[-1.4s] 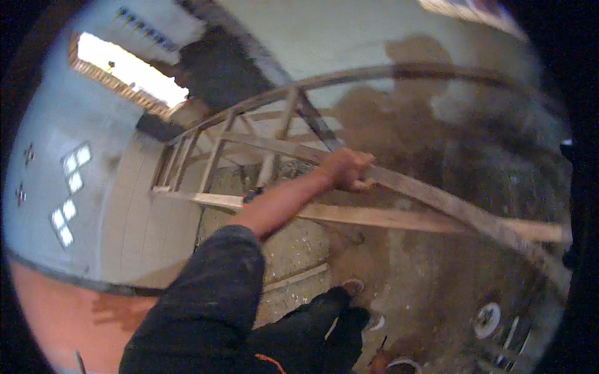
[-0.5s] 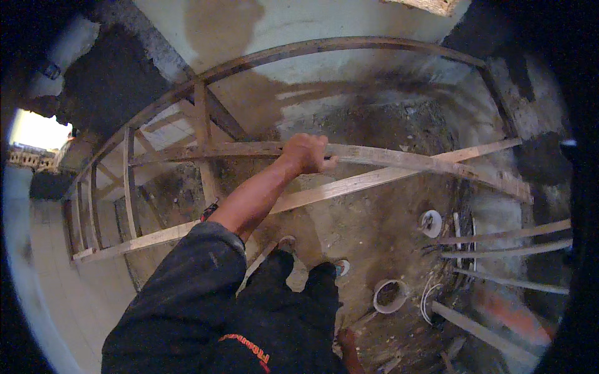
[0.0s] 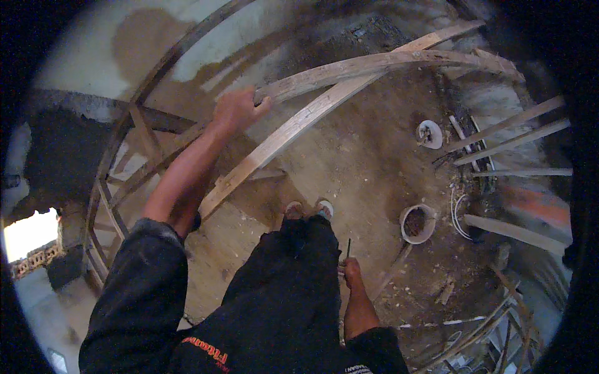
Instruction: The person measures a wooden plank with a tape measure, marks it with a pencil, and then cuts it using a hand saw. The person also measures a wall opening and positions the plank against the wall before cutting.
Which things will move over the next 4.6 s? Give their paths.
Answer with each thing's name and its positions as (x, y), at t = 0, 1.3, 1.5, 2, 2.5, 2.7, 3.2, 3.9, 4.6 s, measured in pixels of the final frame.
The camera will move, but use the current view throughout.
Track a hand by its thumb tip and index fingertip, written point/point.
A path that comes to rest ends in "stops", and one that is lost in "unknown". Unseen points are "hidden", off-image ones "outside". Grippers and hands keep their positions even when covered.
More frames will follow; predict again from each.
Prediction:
long wooden plank: (304, 80) (261, 104) (221, 140) (168, 212) (167, 213) (163, 211) (191, 189) (279, 133) (282, 133)
hand saw with orange handle: hidden (58, 225) (58, 225) (58, 225) (58, 225) (58, 226) (75, 285) (278, 247) (265, 153)
thin dark pencil: (348, 251) (390, 189) (361, 160) (82, 210) hidden hidden hidden hidden hidden
left hand: (269, 102)/(251, 98) (235, 124)/(221, 122) (202, 157)/(193, 154) (186, 211)/(191, 204) (173, 206)/(180, 197) (173, 204)/(179, 194) (196, 233)/(199, 223) (246, 156)/(250, 149) (273, 128)/(268, 146)
right hand: (345, 259)/(341, 260) (380, 195)/(387, 185) (348, 169)/(356, 152) (84, 217)/(81, 204) (65, 215)/(59, 206) (63, 211)/(60, 204) (89, 282)/(84, 273) (274, 313)/(287, 299) (276, 203)/(290, 195)

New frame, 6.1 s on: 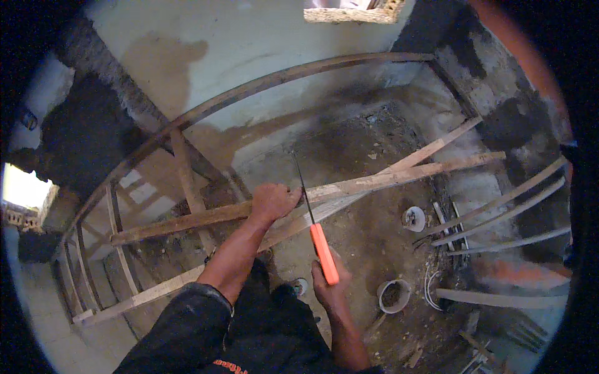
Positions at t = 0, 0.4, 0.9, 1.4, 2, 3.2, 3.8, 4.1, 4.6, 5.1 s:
hand saw with orange handle: (315, 226) (315, 232) (320, 250) (323, 262) (308, 215) (321, 241) (307, 203) (315, 226) (306, 199) (309, 203)
left hand: (300, 191)/(286, 199) (301, 191)/(286, 198) (300, 189)/(286, 197) (300, 184)/(287, 197) (295, 194)/(280, 198) (285, 211)/(283, 199) (285, 209)/(285, 199) (287, 210)/(285, 201) (286, 209)/(283, 204) (287, 214)/(286, 202)
right hand: (315, 264)/(324, 245) (319, 272)/(327, 255) (321, 287)/(329, 269) (321, 296)/(330, 280) (307, 267)/(317, 249) (326, 278)/(330, 260) (312, 255)/(319, 237) (319, 266)/(326, 247) (310, 251)/(320, 232) (312, 252)/(318, 241)

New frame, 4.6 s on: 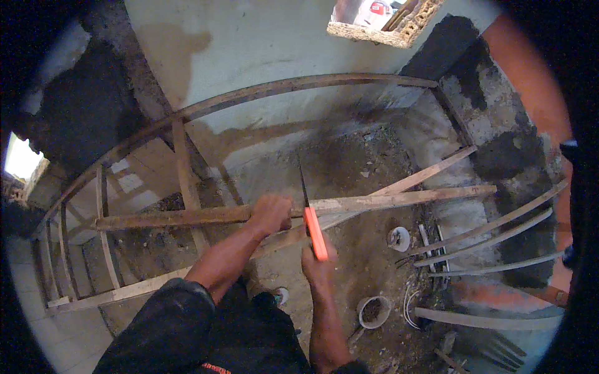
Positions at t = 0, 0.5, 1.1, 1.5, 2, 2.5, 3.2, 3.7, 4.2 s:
hand saw with orange handle: (309, 209) (310, 213) (318, 296) (306, 290) (314, 250) (306, 229) (313, 263) (311, 234) (309, 214)
right hand: (307, 262)/(318, 243) (308, 263)/(314, 252) (314, 317)/(320, 302) (302, 332)/(317, 315) (309, 295)/(321, 278) (303, 275)/(312, 258) (307, 305)/(316, 287) (310, 282)/(316, 268) (307, 269)/(314, 254)

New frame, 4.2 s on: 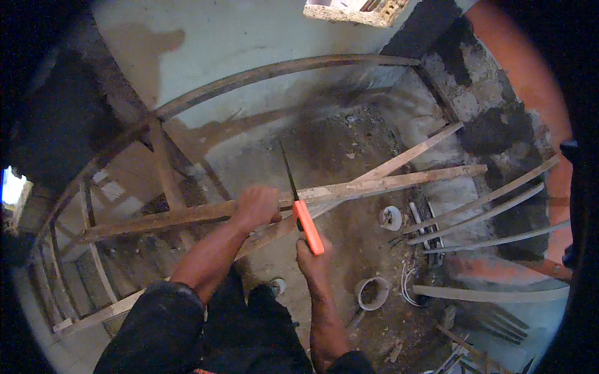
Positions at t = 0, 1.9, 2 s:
hand saw with orange handle: (299, 202) (296, 258) (300, 278)
left hand: (272, 212)/(269, 202) (259, 215)/(260, 199) (258, 215)/(258, 199)
right hand: (302, 260)/(307, 243) (294, 308)/(306, 282) (297, 314)/(309, 288)

